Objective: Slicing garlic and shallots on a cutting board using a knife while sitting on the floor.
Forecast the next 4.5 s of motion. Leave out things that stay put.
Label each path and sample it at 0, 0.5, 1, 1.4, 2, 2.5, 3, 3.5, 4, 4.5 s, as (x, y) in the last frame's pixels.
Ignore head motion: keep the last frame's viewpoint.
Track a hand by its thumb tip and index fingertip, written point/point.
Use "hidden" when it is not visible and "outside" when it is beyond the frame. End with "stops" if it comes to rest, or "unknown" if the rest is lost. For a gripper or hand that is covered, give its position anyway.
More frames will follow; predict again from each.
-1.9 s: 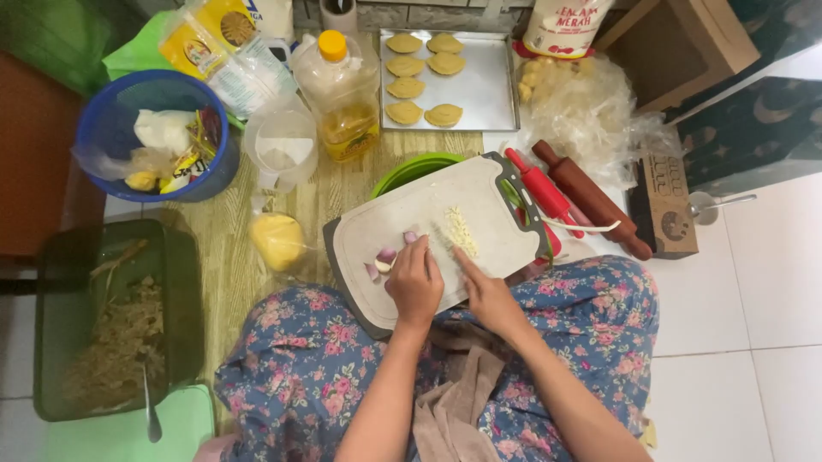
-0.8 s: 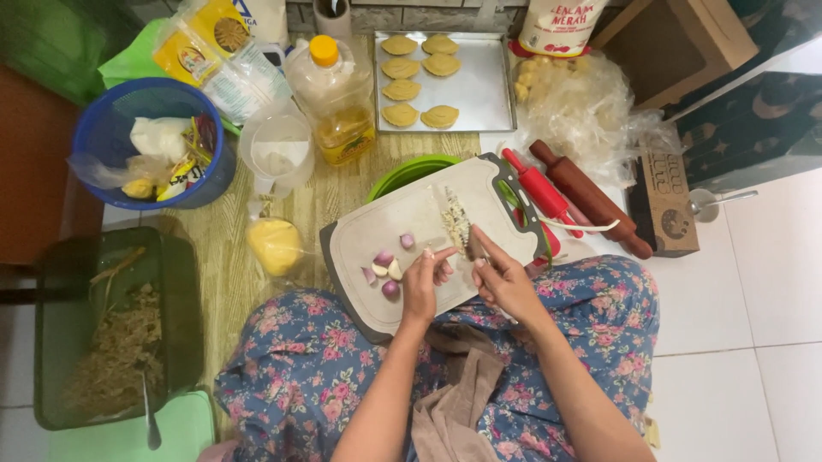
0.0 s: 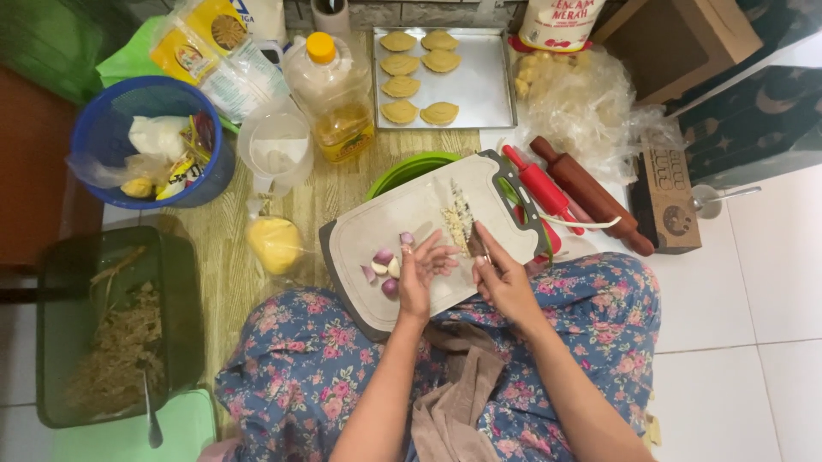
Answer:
left hand: (403, 247)/(438, 231) (409, 254)/(418, 222) (404, 255)/(406, 221) (450, 273)/(433, 225) (465, 267)/(459, 236) (466, 264)/(466, 247) (464, 267)/(454, 235) (453, 259)/(428, 227) (436, 257)/(427, 226) (420, 251)/(420, 227)
right hand: (482, 261)/(479, 225) (472, 265)/(465, 227) (482, 257)/(478, 220) (482, 261)/(472, 229) (485, 256)/(477, 220) (484, 258)/(470, 225) (491, 251)/(481, 218) (488, 266)/(480, 229) (484, 265)/(479, 227) (481, 284)/(468, 242)

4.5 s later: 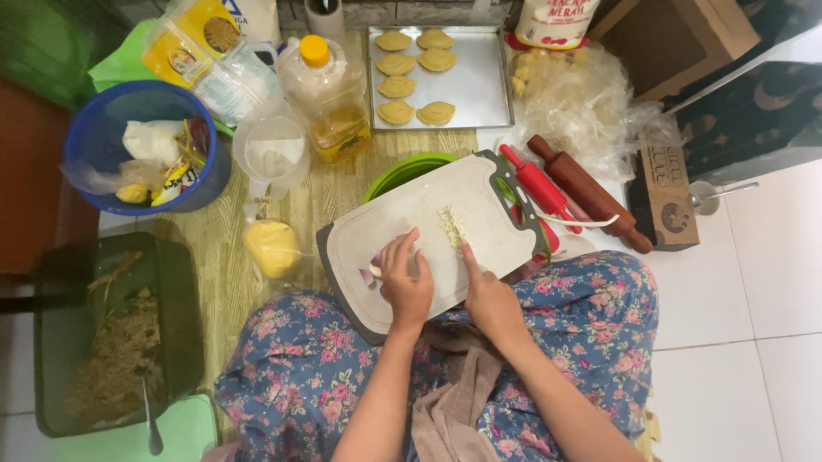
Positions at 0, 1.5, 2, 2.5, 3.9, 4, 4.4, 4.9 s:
small kitchen knife: (462, 244) (456, 242) (458, 241) (439, 259) (476, 241) (484, 240) (474, 241) (471, 241)
left hand: (418, 251)/(417, 228) (430, 255)/(426, 224) (422, 251)/(417, 226) (404, 248)/(405, 226) (429, 245)/(425, 202) (429, 246)/(425, 202) (463, 268)/(438, 219) (428, 236)/(415, 214)
right hand: (479, 283)/(465, 242) (464, 278)/(453, 241) (468, 277)/(458, 242) (452, 291)/(439, 257) (491, 267)/(485, 243) (493, 265)/(490, 238) (487, 269)/(478, 240) (480, 276)/(473, 240)

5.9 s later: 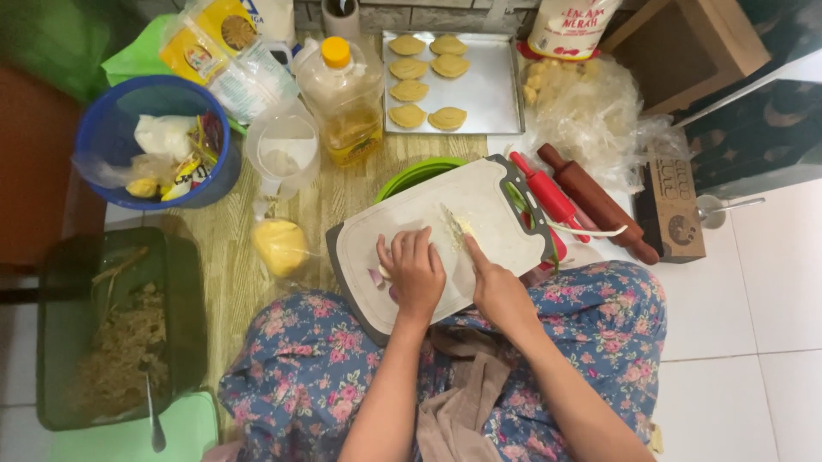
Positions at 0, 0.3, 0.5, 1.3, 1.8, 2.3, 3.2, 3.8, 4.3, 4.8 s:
small kitchen knife: (462, 239) (466, 251) (465, 251) (468, 249) (461, 247) (461, 249) (462, 253) (467, 263) (459, 263) (464, 252)
left hand: (429, 245)/(431, 227) (430, 246)/(433, 234) (434, 247)/(437, 232) (426, 252)/(419, 225) (434, 272)/(426, 246) (416, 261)/(415, 236) (417, 259)/(414, 235) (414, 257)/(410, 234) (433, 260)/(435, 238) (452, 273)/(452, 245)
right hand: (479, 271)/(468, 237) (484, 288)/(470, 250) (484, 286)/(470, 252) (481, 282)/(470, 246) (473, 281)/(462, 246) (474, 286)/(463, 249) (478, 286)/(466, 249) (473, 299)/(465, 261) (474, 295)/(462, 260) (481, 285)/(469, 250)

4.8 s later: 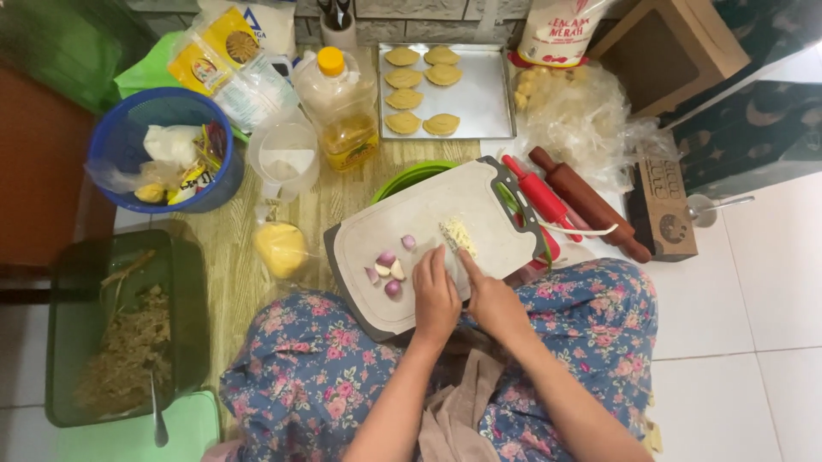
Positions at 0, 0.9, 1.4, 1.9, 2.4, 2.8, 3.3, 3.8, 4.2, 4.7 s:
left hand: (446, 272)/(445, 245) (431, 263)/(426, 238) (430, 261)/(428, 237) (428, 261)/(423, 235) stops

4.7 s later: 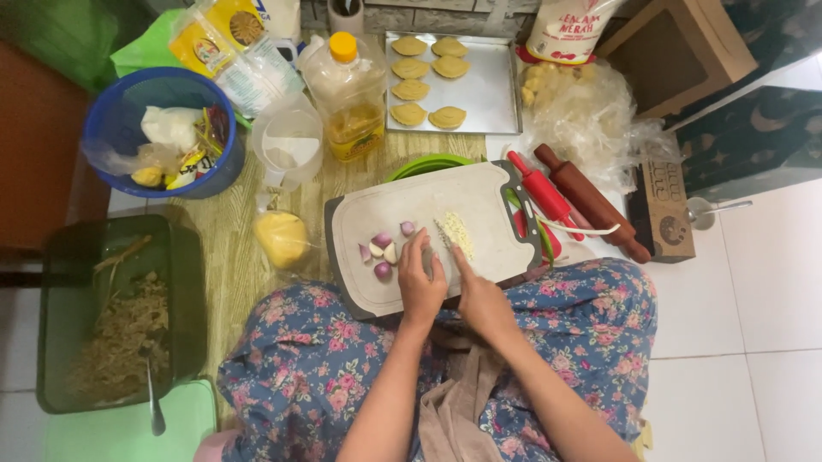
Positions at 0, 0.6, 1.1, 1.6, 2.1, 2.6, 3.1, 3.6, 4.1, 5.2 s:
small kitchen knife: (453, 248) (459, 242) (454, 245) (450, 249) (456, 246) (461, 247) (468, 237) (467, 235) (468, 239) (479, 235)
right hand: (466, 285)/(456, 247) (471, 284)/(461, 244) (469, 279)/(460, 241) (466, 290)/(453, 248) (473, 290)/(460, 247) (476, 286)/(465, 243) (482, 277)/(470, 237) (480, 270)/(469, 236) (479, 276)/(471, 238) (484, 271)/(477, 236)

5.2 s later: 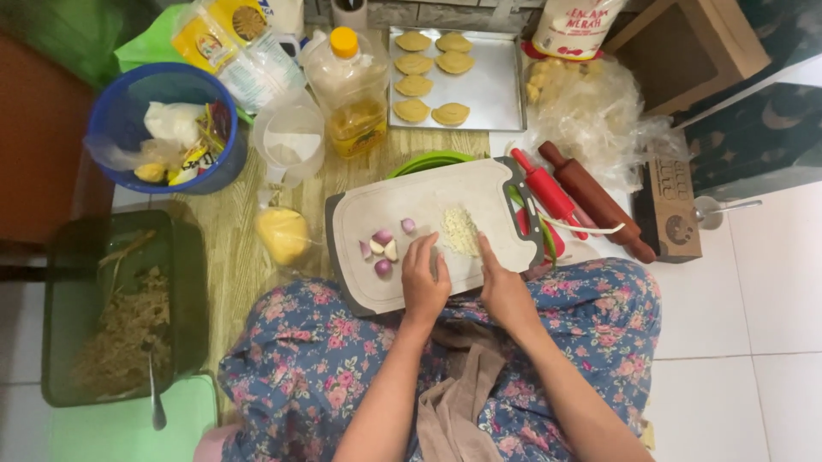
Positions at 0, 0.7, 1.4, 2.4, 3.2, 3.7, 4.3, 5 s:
small kitchen knife: (479, 236) (466, 244) (460, 244) (456, 246) (461, 244) (465, 243) (471, 240) (478, 233)
right hand: (484, 272)/(478, 237) (480, 286)/(468, 244) (476, 286)/(465, 245) (474, 288)/(460, 245) (478, 288)/(465, 244) (479, 289)/(469, 243) (483, 276)/(474, 238) (480, 266)/(478, 226)

